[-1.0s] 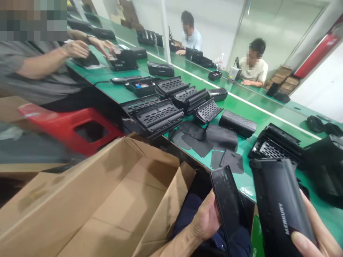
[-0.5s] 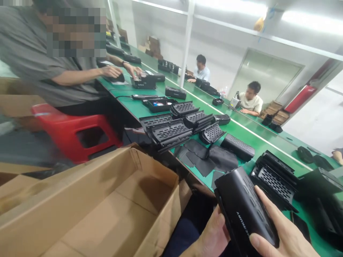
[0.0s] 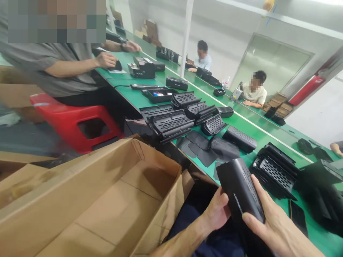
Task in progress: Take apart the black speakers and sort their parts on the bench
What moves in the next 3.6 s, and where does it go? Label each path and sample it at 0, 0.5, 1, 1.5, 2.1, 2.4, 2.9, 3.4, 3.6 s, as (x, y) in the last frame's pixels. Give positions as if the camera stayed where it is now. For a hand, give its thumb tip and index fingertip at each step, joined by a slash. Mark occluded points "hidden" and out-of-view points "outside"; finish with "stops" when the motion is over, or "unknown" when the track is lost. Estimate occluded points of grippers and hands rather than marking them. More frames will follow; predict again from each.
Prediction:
black Merkury speaker shell: (241, 196) (245, 184) (262, 189) (269, 187) (273, 182) (277, 183) (285, 186) (286, 187) (289, 189)
left hand: (227, 196)/(239, 182) (227, 181)/(231, 162) (236, 182)/(236, 143) (246, 183)/(248, 145) (247, 184)/(246, 141) (254, 178)/(247, 140) (263, 182)/(253, 140) (264, 190)/(256, 142) (268, 191)/(259, 144)
right hand: (246, 211)/(251, 174) (248, 217)/(280, 194) (270, 220)/(290, 201) (280, 217)/(294, 193) (296, 223)/(314, 195) (302, 226)/(317, 189) (310, 230)/(323, 192) (307, 226)/(325, 196) (312, 224)/(332, 197)

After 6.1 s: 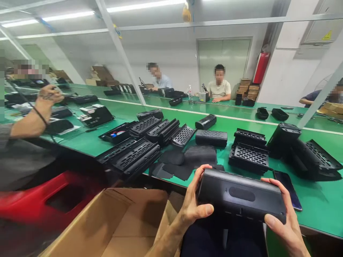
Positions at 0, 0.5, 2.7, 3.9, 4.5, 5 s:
black mesh fabric sheet: (201, 155) (201, 155) (222, 177) (248, 158) (244, 179) (231, 210)
black speaker grille panel: (249, 157) (249, 157) (249, 157) (248, 161) (243, 179) (231, 208)
left hand: (213, 212)/(212, 168) (214, 209)/(211, 167) (212, 167)/(218, 165) (234, 150)/(233, 152) (227, 161)/(221, 168) (215, 190)/(210, 196)
right hand: (268, 209)/(268, 180) (269, 203)/(265, 183) (266, 192)/(257, 177) (263, 157)/(265, 160) (263, 171)/(268, 181) (251, 197)/(256, 208)

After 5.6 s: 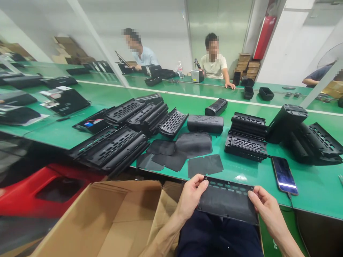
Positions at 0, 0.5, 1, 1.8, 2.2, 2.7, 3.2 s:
black mesh fabric sheet: (226, 203) (225, 203) (225, 204) (220, 214) (222, 216) (225, 219) (223, 216)
black speaker grille panel: (226, 199) (225, 199) (225, 201) (220, 212) (222, 214) (225, 216) (223, 213)
left hand: (209, 181)/(208, 185) (210, 181)/(205, 187) (209, 183)/(208, 184) (215, 194)/(219, 197) (216, 198)/(220, 204) (219, 200)/(221, 203) (216, 199)/(218, 200)
right hand: (248, 190)/(254, 201) (246, 189)/(251, 200) (243, 190)/(252, 202) (242, 197)/(244, 203) (244, 198)/(243, 203) (243, 206)/(242, 204) (243, 204)/(238, 205)

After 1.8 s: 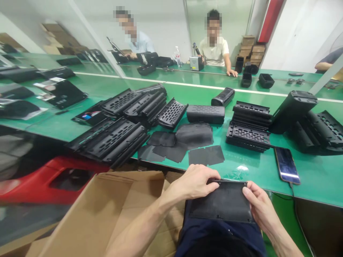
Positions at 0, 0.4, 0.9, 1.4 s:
right hand: (243, 187)/(244, 192) (244, 188)/(244, 192) (243, 194)/(243, 192) (243, 193)/(239, 194)

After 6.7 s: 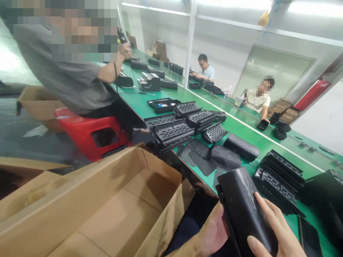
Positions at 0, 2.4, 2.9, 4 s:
black speaker grille panel: (226, 218) (260, 238) hidden outside
black Merkury speaker shell: (248, 213) (260, 217) (263, 227) outside
left hand: (222, 203)/(239, 196) (236, 227)/(235, 179) (240, 229)/(237, 189) (209, 254)/(207, 241)
right hand: (251, 230)/(254, 195) (272, 237)/(272, 199) outside/(299, 221) outside

